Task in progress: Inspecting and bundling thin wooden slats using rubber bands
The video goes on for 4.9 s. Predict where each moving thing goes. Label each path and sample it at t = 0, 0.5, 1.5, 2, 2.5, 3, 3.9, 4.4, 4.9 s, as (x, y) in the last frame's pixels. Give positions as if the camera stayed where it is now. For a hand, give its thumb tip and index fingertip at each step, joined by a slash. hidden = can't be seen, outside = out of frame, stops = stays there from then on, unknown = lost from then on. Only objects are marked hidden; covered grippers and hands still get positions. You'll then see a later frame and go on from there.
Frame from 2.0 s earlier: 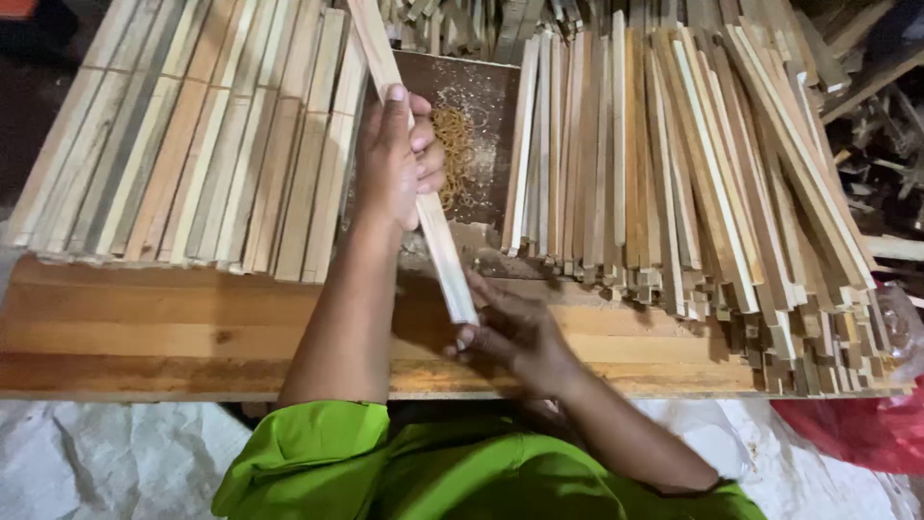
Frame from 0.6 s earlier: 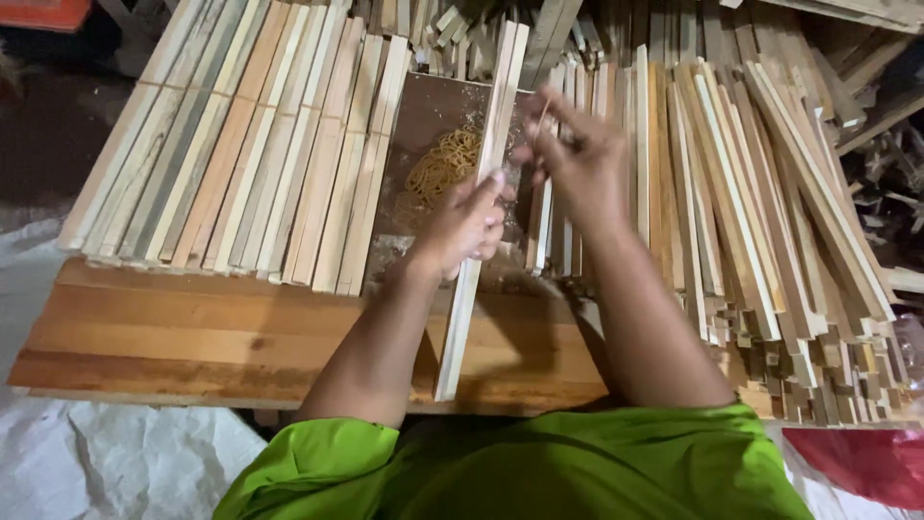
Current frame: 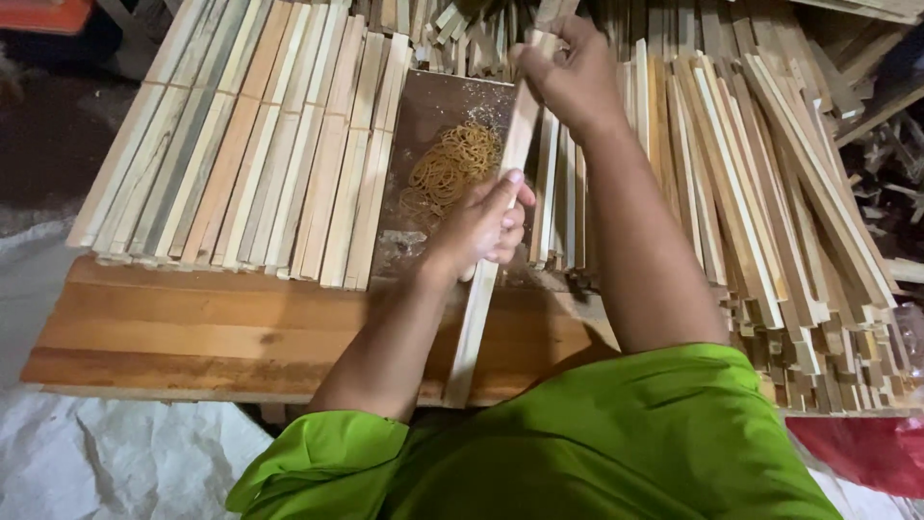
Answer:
pale wooden slat bundle: (505, 195) (454, 197) (493, 208) (484, 203) (556, 143) (523, 144) (516, 141) (509, 135) (378, 143)
tan rubber band: (546, 32) (444, 113) (496, 77) (485, 122) (593, 67) (536, 92) (521, 120) (513, 121) (382, 115)
left hand: (514, 176)/(529, 207) (440, 140)/(466, 164) (497, 172)/(514, 194) (491, 167)/(508, 194) (534, 201)/(548, 221) (518, 181)/(526, 209) (515, 179)/(524, 204) (506, 181)/(520, 202) (361, 268)/(332, 242)
right hand: (519, 58)/(532, 43) (547, 34)/(530, 40) (485, 66)/(469, 81) (476, 117)/(461, 137) (626, 1)/(593, 9) (556, 57)/(522, 64) (513, 127)/(500, 116) (506, 122)/(513, 135) (375, 101)/(396, 89)

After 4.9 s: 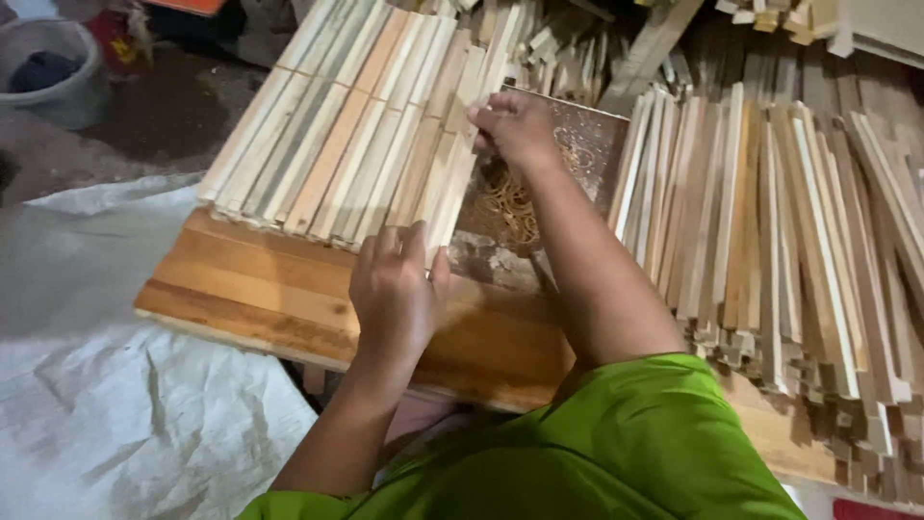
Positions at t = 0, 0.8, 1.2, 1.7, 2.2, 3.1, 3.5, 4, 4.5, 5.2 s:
pale wooden slat bundle: (468, 147) (463, 167) stops
yellowish wooden slat bundle: hidden hidden hidden (752, 199) (771, 194) (634, 196) (631, 195) (617, 171) (610, 169) (552, 170)
left hand: (441, 258)/(422, 228) (417, 244)/(408, 215) (433, 244)/(409, 210) (640, 301)/(640, 275) (650, 277)/(658, 263) (638, 245)/(643, 235) (644, 234)/(645, 224) (623, 216)/(620, 204) (618, 206)/(615, 195) (551, 164)/(568, 181)
right hand: (475, 109)/(494, 100) (442, 129)/(443, 125) (473, 159)/(482, 126) (706, 273)/(748, 269) (742, 280)/(761, 286) (746, 305)/(750, 313) (674, 321)/(687, 305) (622, 319)/(631, 297) (604, 328)/(620, 295) (573, 336)/(567, 304)

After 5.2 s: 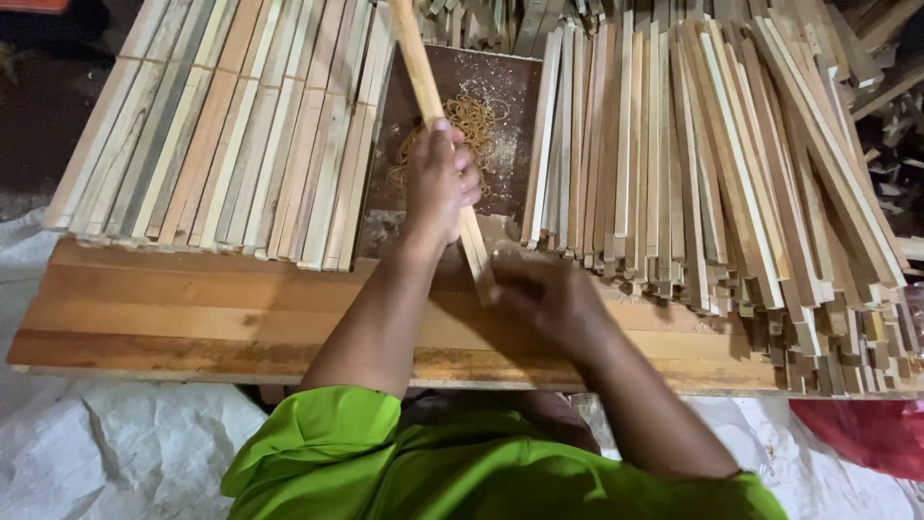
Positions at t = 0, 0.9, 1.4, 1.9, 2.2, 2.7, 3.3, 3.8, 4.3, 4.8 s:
yellowish wooden slat bundle: (437, 127) (452, 134) (428, 132) (459, 128) (510, 112) (471, 121) (495, 114) (493, 128) (503, 136) (558, 95)
tan rubber band: hidden (481, 142) (494, 137) (534, 58) (518, 49) (492, 34) outside (502, 36) (512, 80) (571, 61)
left hand: (438, 120)/(464, 137) (473, 139)/(471, 145) (454, 149)/(448, 146) (464, 135)/(485, 140) (501, 154)/(519, 168) (475, 138)/(498, 148) (493, 146)/(514, 154) (495, 150)/(518, 157) (506, 155)/(527, 166) (526, 176)/(542, 199)
right hand: (491, 301)/(480, 268) (491, 142)/(483, 132) (528, 119)/(536, 133) (520, 64)/(527, 46) outside (497, 21)/(545, 63) outside (492, 15)/(481, 30) (505, 70)/(486, 84) (576, 39)/(549, 46)

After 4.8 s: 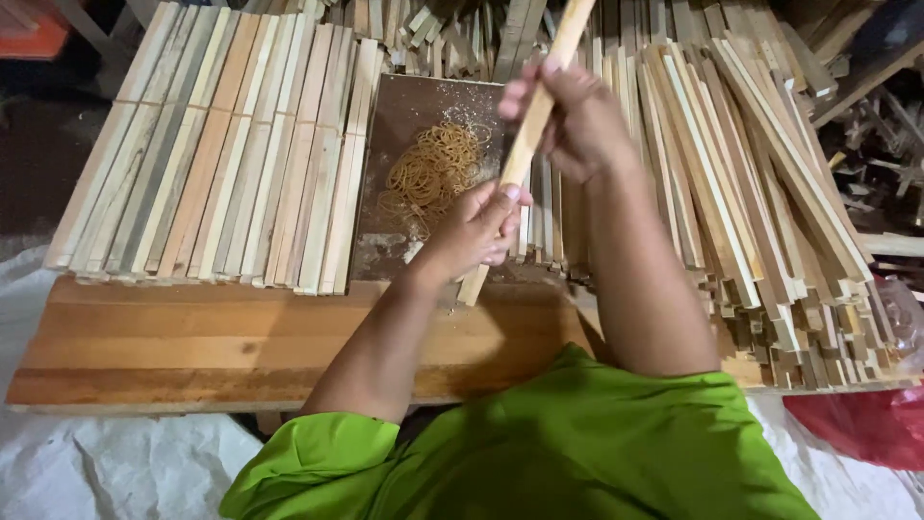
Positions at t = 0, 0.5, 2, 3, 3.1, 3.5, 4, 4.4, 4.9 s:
yellowish wooden slat bundle: (537, 116) (532, 116) (367, 157) (346, 154) stops
whitish wooden slat bundle: hidden hidden hidden hidden hidden hidden (549, 142) (551, 161) (564, 152)
tan rubber band: (547, 84) (536, 105) (371, 137) (350, 130) stops
left hand: (512, 191)/(529, 213) (515, 189)/(530, 204) (363, 295)/(337, 267) (356, 280)/(320, 260) (372, 281)/(341, 260) (566, 242)/(560, 219) (559, 189)/(572, 185) (566, 192)/(570, 192) (579, 203)/(582, 195)
right hand: (550, 64)/(526, 72) (532, 104)/(508, 109) (375, 130)/(395, 116) (379, 153)/(391, 119) (449, 166)/(464, 138) (592, 234)/(627, 233) (578, 294)/(579, 292) (686, 287)/(709, 286) (616, 296)/(621, 281)

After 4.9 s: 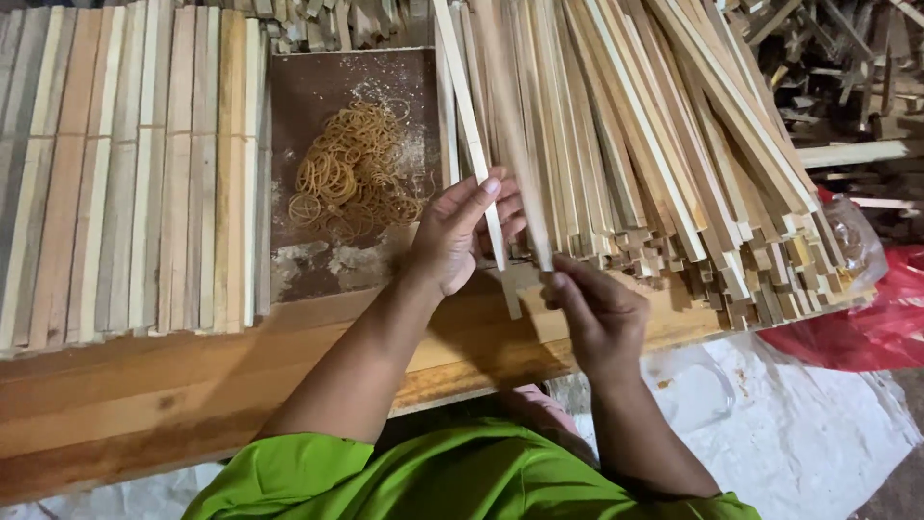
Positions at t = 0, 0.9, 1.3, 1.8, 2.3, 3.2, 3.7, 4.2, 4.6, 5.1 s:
whitish wooden slat bundle: (471, 127) (397, 147) (406, 162) (384, 151) (324, 150) (341, 135) (392, 119) (424, 128) (322, 120) (385, 120)
tan rubber band: hidden hidden hidden hidden hidden (390, 142) outside outside (285, 73) outside
left hand: (496, 183)/(502, 171) (410, 141)/(433, 141) (415, 146)/(438, 159) (373, 139)/(415, 156) (321, 135)/(363, 157) (373, 158)/(372, 157) (389, 148)/(426, 177) (419, 169)/(441, 201) (332, 133)/(372, 155) (393, 152)/(421, 182)
right hand: (549, 279)/(553, 262) (469, 322)/(467, 287) (462, 339)/(469, 290) (439, 329)/(442, 271) (426, 175)/(433, 164) (397, 133)/(400, 119) outside outside outside/(382, 8) outside

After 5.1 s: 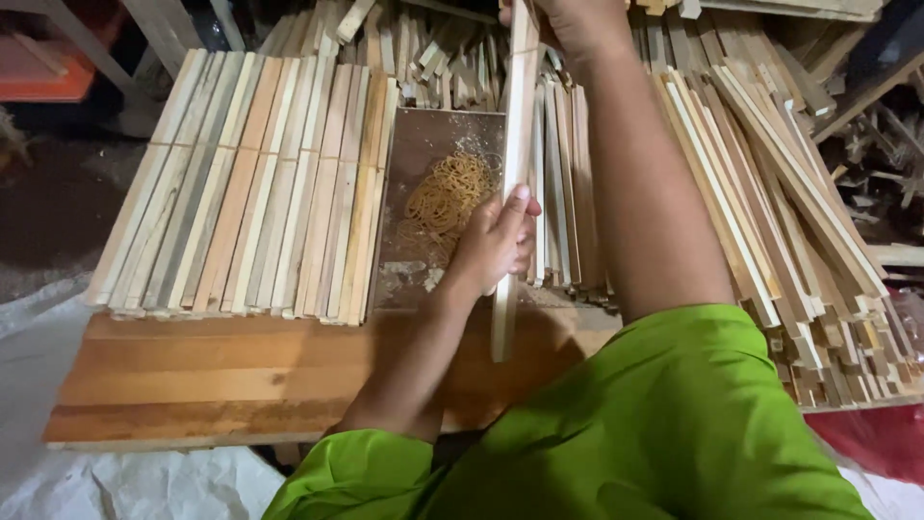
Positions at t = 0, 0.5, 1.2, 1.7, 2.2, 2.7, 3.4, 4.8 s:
whitish wooden slat bundle: (515, 166) (500, 168) (549, 152) (536, 167) (559, 171) (552, 168) (373, 166) (141, 166)
tan rubber band: (525, 49) (496, 96) (554, 127) (536, 157) (562, 159) (555, 157) (377, 139) (144, 136)
left hand: (521, 191)/(535, 219) (507, 182)/(526, 209) (539, 204)/(547, 220) (530, 200)/(544, 218) (551, 211)/(564, 231) (546, 204)/(558, 225) (365, 305)/(342, 274) (130, 257)/(93, 246)
right hand: outside (484, 87)/(475, 96) (552, 118)/(531, 133) (543, 159)/(524, 168) (564, 155)/(556, 146) (570, 157)/(559, 165) (383, 162)/(378, 154) (135, 161)/(160, 133)

